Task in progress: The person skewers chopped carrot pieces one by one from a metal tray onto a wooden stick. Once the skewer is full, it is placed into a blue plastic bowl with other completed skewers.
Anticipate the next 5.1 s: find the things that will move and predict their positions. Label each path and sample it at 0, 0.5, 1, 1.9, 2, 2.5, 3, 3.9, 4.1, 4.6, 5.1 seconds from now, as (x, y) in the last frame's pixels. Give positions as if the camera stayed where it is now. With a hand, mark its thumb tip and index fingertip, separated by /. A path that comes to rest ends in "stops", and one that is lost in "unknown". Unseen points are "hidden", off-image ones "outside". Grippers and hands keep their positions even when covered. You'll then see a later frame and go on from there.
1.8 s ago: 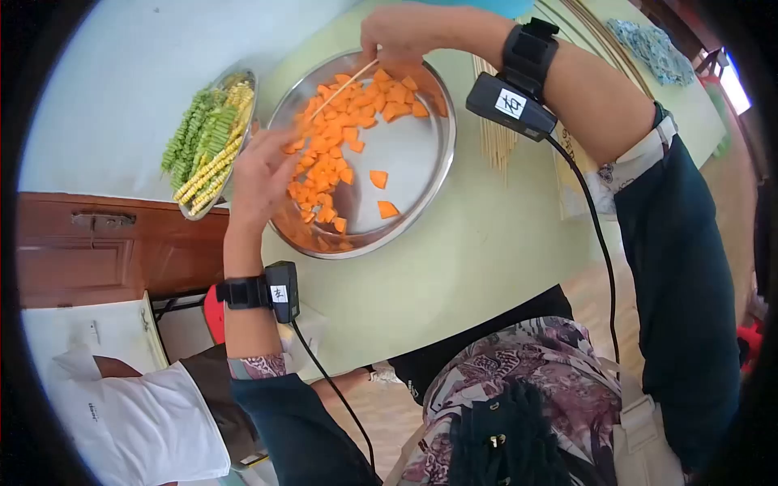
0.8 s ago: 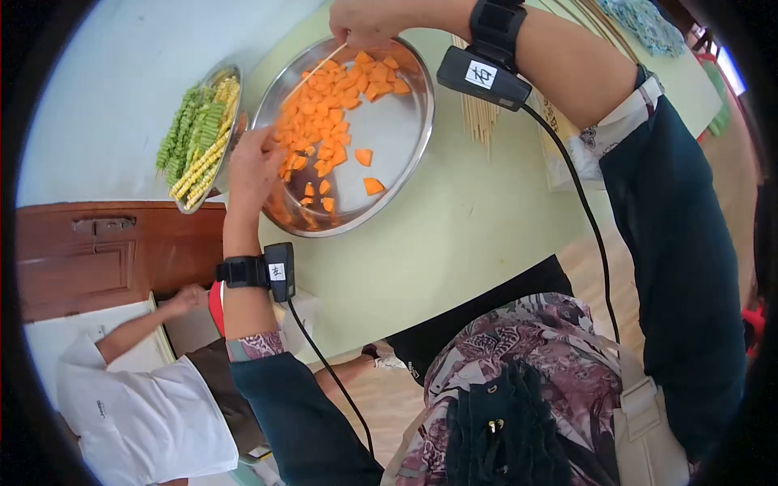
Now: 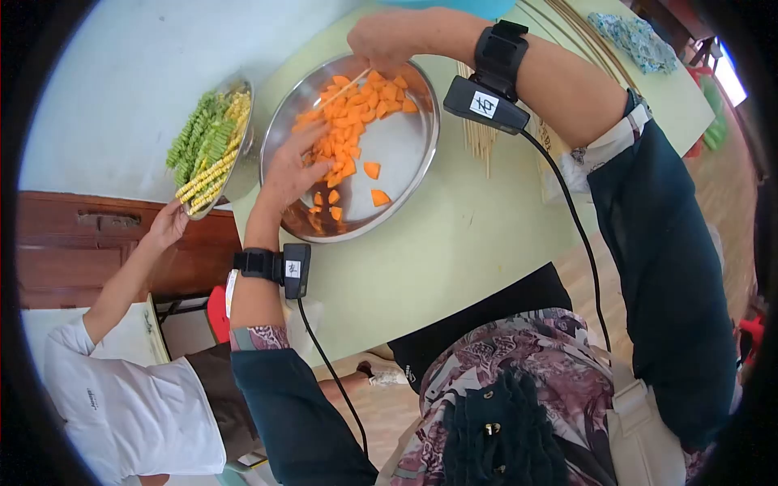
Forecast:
wooden skewer: (357, 78) (355, 60) (351, 64) (302, 73) (305, 80) (311, 103) (314, 114) (319, 114) (310, 112) (309, 115) (311, 125)
left hand: (327, 159)/(323, 124) (330, 150)/(337, 119) (308, 146)/(315, 130) (271, 129)/(272, 121) (260, 132)/(262, 123) (255, 131)/(259, 126) (251, 132)/(252, 127) (257, 131)/(255, 125) stops
right hand: (371, 65)/(376, 57) (372, 58)/(379, 31) (370, 62)/(383, 43) (329, 76)/(329, 71) (329, 82)/(327, 75) (341, 99)/(312, 98) (338, 112)/(318, 113) (344, 109)/(327, 106) (347, 106)/(331, 102) (333, 122)/(328, 127) (330, 127)/(337, 121)

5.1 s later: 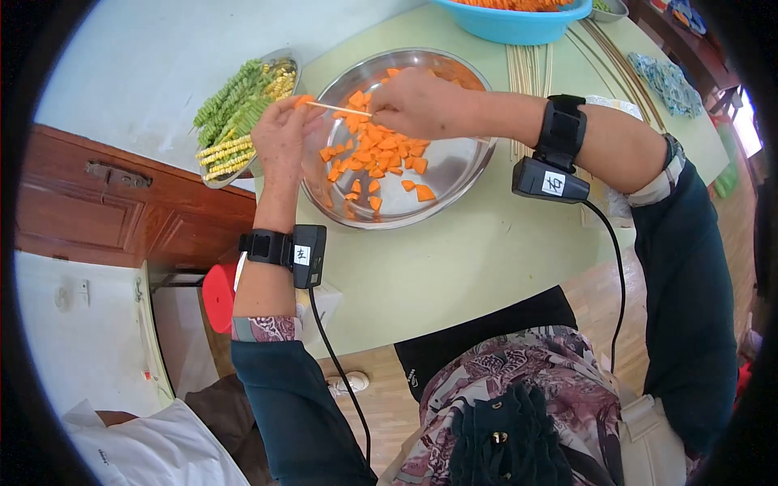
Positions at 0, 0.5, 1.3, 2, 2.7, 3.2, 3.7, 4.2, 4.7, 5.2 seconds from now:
wooden skewer: (365, 114) (367, 104) (368, 114) (365, 109) (366, 106) (364, 103) (363, 112) (373, 78) (379, 89) (353, 98)
carrot piece: (305, 100) (309, 99) (319, 100) (347, 97) (351, 98) (360, 101) hidden hidden hidden hidden
left hand: (303, 104)/(302, 98) (310, 104)/(310, 97) (320, 104)/(319, 98) (342, 104)/(342, 96) (347, 105)/(347, 96) (355, 111)/(355, 98) (322, 111)/(324, 98) (342, 106)/(342, 94) (357, 145)/(357, 136) (280, 107)/(281, 103)
right hand: (384, 121)/(391, 116) (397, 113)/(410, 108) (389, 119)/(397, 117) (375, 113)/(393, 116) (369, 112)/(384, 128) (371, 112)/(381, 126) (380, 111)/(405, 128) (379, 92)/(377, 100) (402, 92)/(370, 85) (382, 98)/(354, 94)

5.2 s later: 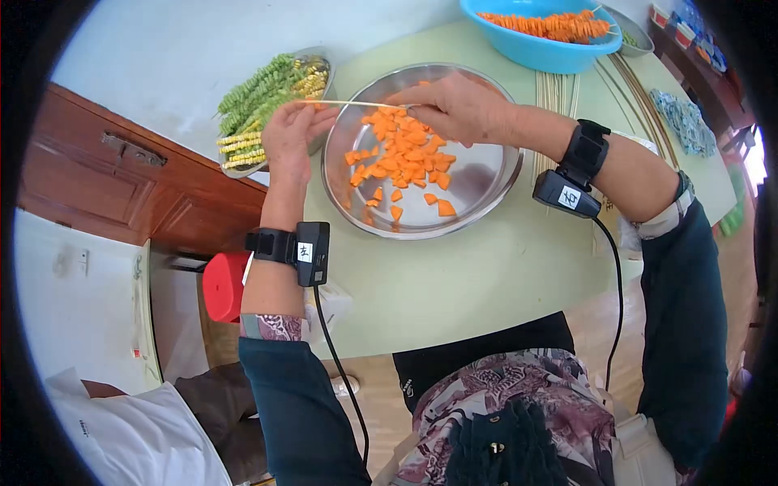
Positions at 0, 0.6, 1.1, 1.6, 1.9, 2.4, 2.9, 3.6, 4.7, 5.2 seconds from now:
wooden skewer: (387, 106) (393, 110) (394, 110) (398, 117) (403, 124) (395, 111) (398, 113) (418, 95) (427, 96) (430, 97)
carrot piece: hidden (308, 102) (309, 102) (312, 101) (313, 99) (317, 100) (341, 102) hidden hidden hidden
left hand: (312, 105)/(312, 101) (308, 108)/(307, 101) (306, 108)/(306, 102) (310, 106)/(311, 99) (312, 107)/(313, 100) (316, 106)/(318, 98) (339, 110)/(339, 101) (366, 119)/(367, 97) (367, 143)/(376, 118) (374, 147)/(393, 124)
right hand: (415, 110)/(388, 102) (418, 116)/(396, 106) (423, 118)/(399, 105) (435, 130)/(413, 117) (425, 126)/(401, 130) (450, 131)/(415, 110) (428, 128)/(419, 124) (441, 106)/(444, 107) (455, 106)/(455, 106) (453, 102)/(457, 104)

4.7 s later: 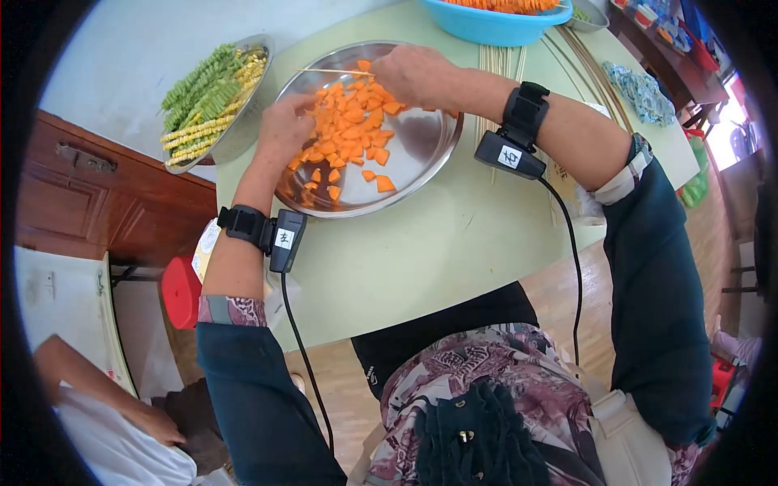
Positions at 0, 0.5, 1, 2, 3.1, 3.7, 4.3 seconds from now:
wooden skewer: (365, 73) (367, 73) (368, 74) (365, 76) (342, 66) (333, 88) (337, 87)
carrot piece: hidden hidden hidden hidden (271, 85) (234, 88) (241, 85)
left hand: (306, 125)/(314, 100) (312, 128)/(331, 104) (352, 143)/(360, 112) (332, 133)/(351, 115) (267, 91)/(274, 79) (232, 93)/(232, 83) (239, 89)/(239, 80)
right hand: (393, 80)/(394, 81) (391, 77)/(396, 79) (389, 79)/(395, 80) (397, 89)/(397, 86) (360, 75)/(362, 80) (366, 97)/(352, 84) (369, 95)/(356, 82)

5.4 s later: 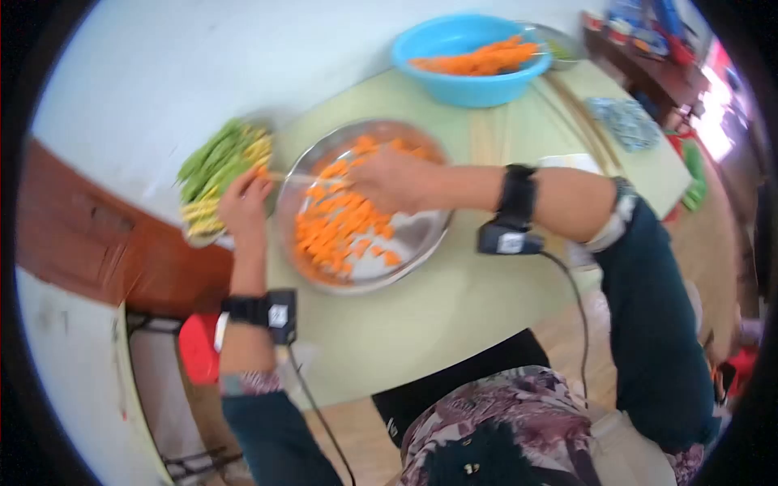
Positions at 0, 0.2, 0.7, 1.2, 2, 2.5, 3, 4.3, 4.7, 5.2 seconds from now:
wooden skewer: (340, 182) (328, 168) (329, 179) (324, 171) (335, 171) (341, 173) (342, 183) (352, 183) stops
carrot piece: (263, 174) (254, 177) (247, 174) (250, 174) (255, 167) (258, 168) (260, 171) (281, 175) (286, 175) (296, 176)
left hand: (258, 179)/(256, 168) (254, 181)/(251, 171) (245, 180)/(243, 168) (245, 180)/(245, 167) (253, 176)/(248, 164) (255, 175)/(251, 169) (258, 175)/(255, 169) (276, 179)/(277, 172) (284, 182)/(284, 176) (292, 183)/(292, 177)
right hand: (358, 192)/(362, 190) (376, 185)/(382, 180) (360, 193)/(361, 186) (370, 190)/(371, 179) (372, 180)/(347, 170) (368, 181)/(351, 170) (356, 188)/(346, 194) (367, 185)/(356, 179) (381, 182)/(376, 181) (370, 185)/(352, 159)

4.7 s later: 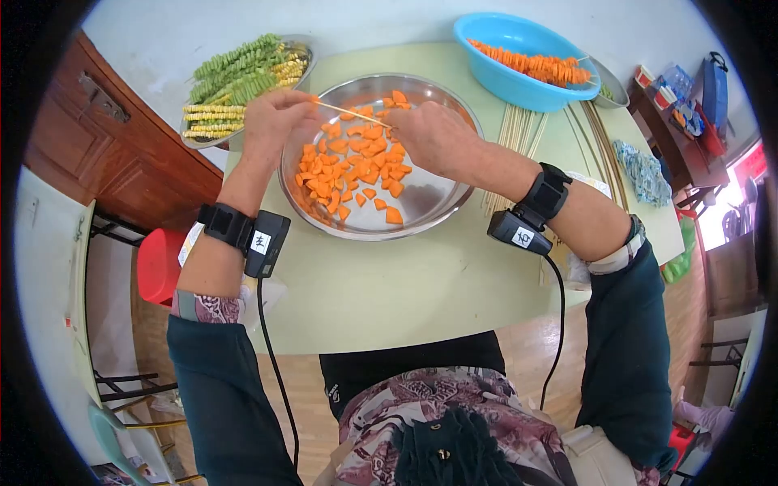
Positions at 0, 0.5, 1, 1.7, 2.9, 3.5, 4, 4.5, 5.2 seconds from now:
wooden skewer: (383, 124) (385, 128) (381, 127) (383, 117) (371, 101) (371, 112) (373, 110) (371, 113) (369, 117)
carrot piece: hidden hidden hidden hidden (321, 111) (295, 84) stops
left hand: (309, 106)/(310, 100) (318, 109)/(319, 103) (353, 122)/(358, 116) (332, 145)/(339, 136) (316, 113)/(318, 109) (290, 90)/(293, 84) stops
right hand: (412, 136)/(407, 134) (399, 135)/(389, 105) (394, 135)/(383, 104) (399, 124)/(388, 113) (392, 115)/(380, 102) (402, 126)/(389, 111) (405, 127)/(392, 109) (405, 128)/(395, 113) (407, 139)/(393, 118)

